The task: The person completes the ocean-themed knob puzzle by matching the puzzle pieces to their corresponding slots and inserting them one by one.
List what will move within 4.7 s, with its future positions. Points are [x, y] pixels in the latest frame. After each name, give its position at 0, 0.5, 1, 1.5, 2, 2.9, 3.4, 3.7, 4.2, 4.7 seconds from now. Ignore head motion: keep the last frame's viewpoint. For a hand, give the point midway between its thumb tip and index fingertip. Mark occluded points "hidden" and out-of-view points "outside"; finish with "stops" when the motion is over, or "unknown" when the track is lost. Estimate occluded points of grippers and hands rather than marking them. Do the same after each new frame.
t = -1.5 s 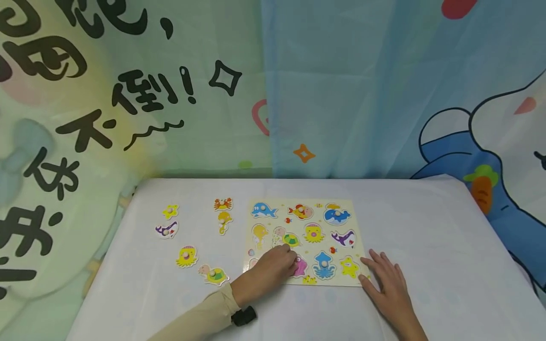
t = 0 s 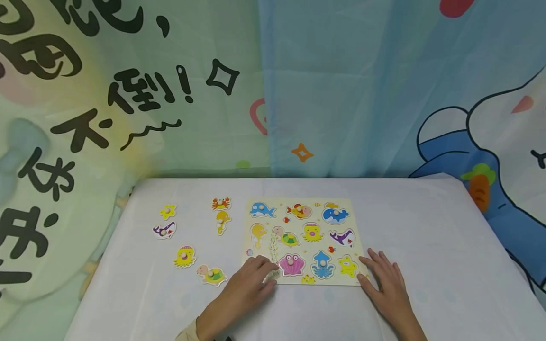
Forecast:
yellow seahorse puzzle piece: [222, 223] [222, 223] [222, 223] [222, 223] [222, 223] [235, 228] [257, 236] stops
left hand: [287, 271] [263, 284] [245, 291] [232, 265] [234, 219] [248, 227] [271, 234] stops

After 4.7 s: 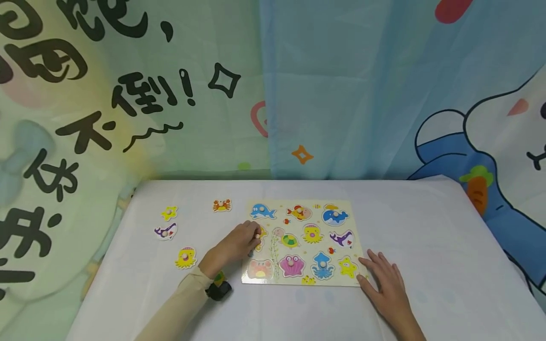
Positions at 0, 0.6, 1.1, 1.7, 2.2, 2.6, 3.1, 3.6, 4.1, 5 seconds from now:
purple whale puzzle piece: [166, 231] [166, 231] [166, 231] [167, 231] [202, 227] [247, 230] [305, 237] [345, 240] stops
left hand: [272, 235] [270, 233] [188, 215] [182, 232] [217, 230] [260, 232] [316, 238] [355, 242] [356, 241] [356, 237]

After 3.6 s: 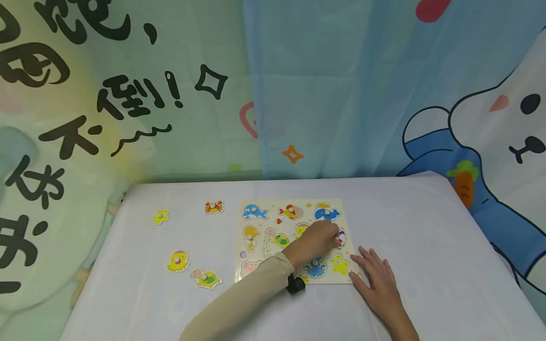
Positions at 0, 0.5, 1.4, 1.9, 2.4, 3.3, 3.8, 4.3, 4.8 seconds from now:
left hand: [347, 239] [348, 239] [348, 235] [347, 234] [317, 223] [228, 200] [215, 219] [196, 255] [194, 258]

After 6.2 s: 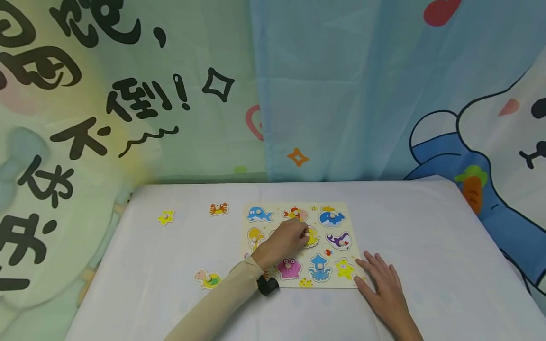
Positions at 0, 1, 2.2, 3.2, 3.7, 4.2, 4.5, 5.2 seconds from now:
left hand: [315, 235] [319, 232] [321, 229] [294, 221] [265, 242] [229, 265] [225, 274] [222, 275]

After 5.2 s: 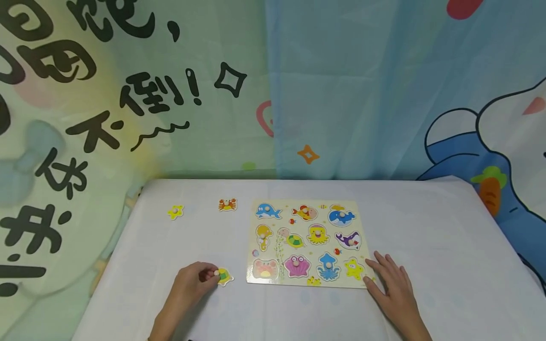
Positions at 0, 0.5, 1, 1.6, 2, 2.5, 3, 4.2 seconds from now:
green turtle puzzle piece: [220, 276] [225, 273] [250, 257] [294, 242] stops
left hand: [231, 271] [234, 268] [258, 252] [302, 240] [306, 237] [303, 238] [303, 239] [311, 248]

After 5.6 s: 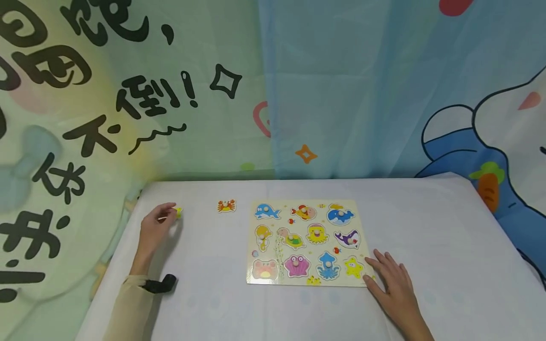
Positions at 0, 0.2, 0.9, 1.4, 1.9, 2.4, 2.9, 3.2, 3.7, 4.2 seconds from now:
yellow starfish puzzle piece: [177, 212] [177, 212] [176, 216] [220, 225] [279, 248] [334, 270] [354, 270] stops
left hand: [193, 208] [188, 210] [190, 214] [235, 226] [292, 247] [345, 264] [362, 263] stops

